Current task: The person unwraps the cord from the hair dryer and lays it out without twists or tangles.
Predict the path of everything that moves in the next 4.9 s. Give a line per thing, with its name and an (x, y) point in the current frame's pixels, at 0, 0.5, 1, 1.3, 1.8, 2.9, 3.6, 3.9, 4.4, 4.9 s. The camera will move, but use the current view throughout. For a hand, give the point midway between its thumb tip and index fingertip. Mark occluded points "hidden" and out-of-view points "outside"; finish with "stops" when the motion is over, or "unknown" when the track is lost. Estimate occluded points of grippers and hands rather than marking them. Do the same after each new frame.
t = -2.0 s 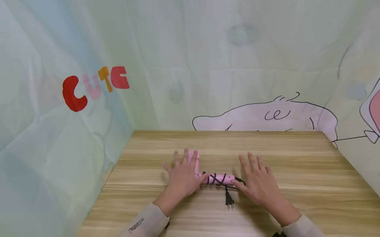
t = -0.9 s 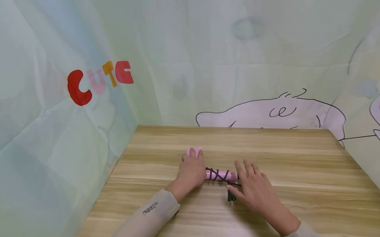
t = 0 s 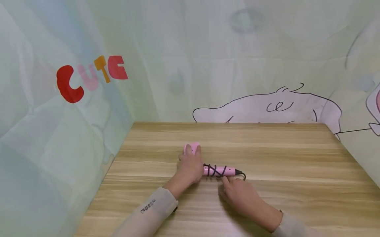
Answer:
pink hair dryer with black cord: (204, 169) (204, 168) (203, 167) (201, 164) (197, 158) (192, 161) (197, 158) (192, 146) (185, 135) (179, 140)
left hand: (193, 153) (192, 152) (189, 152) (188, 148) (185, 141) (181, 145) (183, 143) (178, 133) (169, 121) (163, 124)
right hand: (216, 186) (220, 183) (228, 183) (227, 182) (230, 170) (243, 158) (234, 149) (228, 166) (227, 178) (236, 163)

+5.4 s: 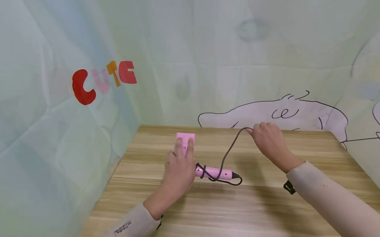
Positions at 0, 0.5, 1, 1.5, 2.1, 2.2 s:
pink hair dryer with black cord: (197, 168) (194, 162) (187, 149) (177, 141) (186, 164) (189, 169)
left hand: (185, 149) (180, 147) (171, 138) (161, 128) (176, 143) (180, 149)
right hand: (246, 135) (241, 133) (249, 174) (259, 186) (270, 144) (270, 136)

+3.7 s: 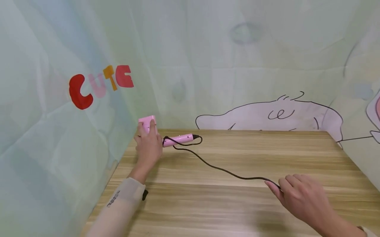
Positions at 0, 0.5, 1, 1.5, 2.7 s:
pink hair dryer with black cord: (163, 140) (172, 150) (186, 173) (186, 159) (194, 166)
left hand: (150, 126) (159, 133) (177, 153) (175, 143) (186, 146)
right hand: (272, 189) (277, 158) (276, 128) (267, 136) (268, 134)

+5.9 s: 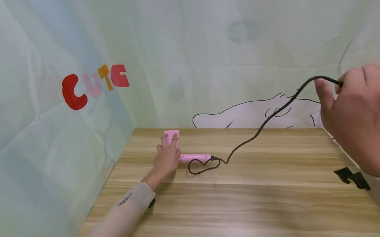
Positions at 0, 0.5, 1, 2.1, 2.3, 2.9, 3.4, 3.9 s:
pink hair dryer with black cord: (181, 156) (172, 147) (167, 149) (163, 159) (162, 160) (160, 160) stops
left hand: (171, 140) (161, 131) (156, 133) (154, 143) (153, 144) (151, 145) stops
right hand: (319, 88) (318, 134) (321, 139) (313, 154) (315, 156) (326, 162) (321, 163) (321, 169)

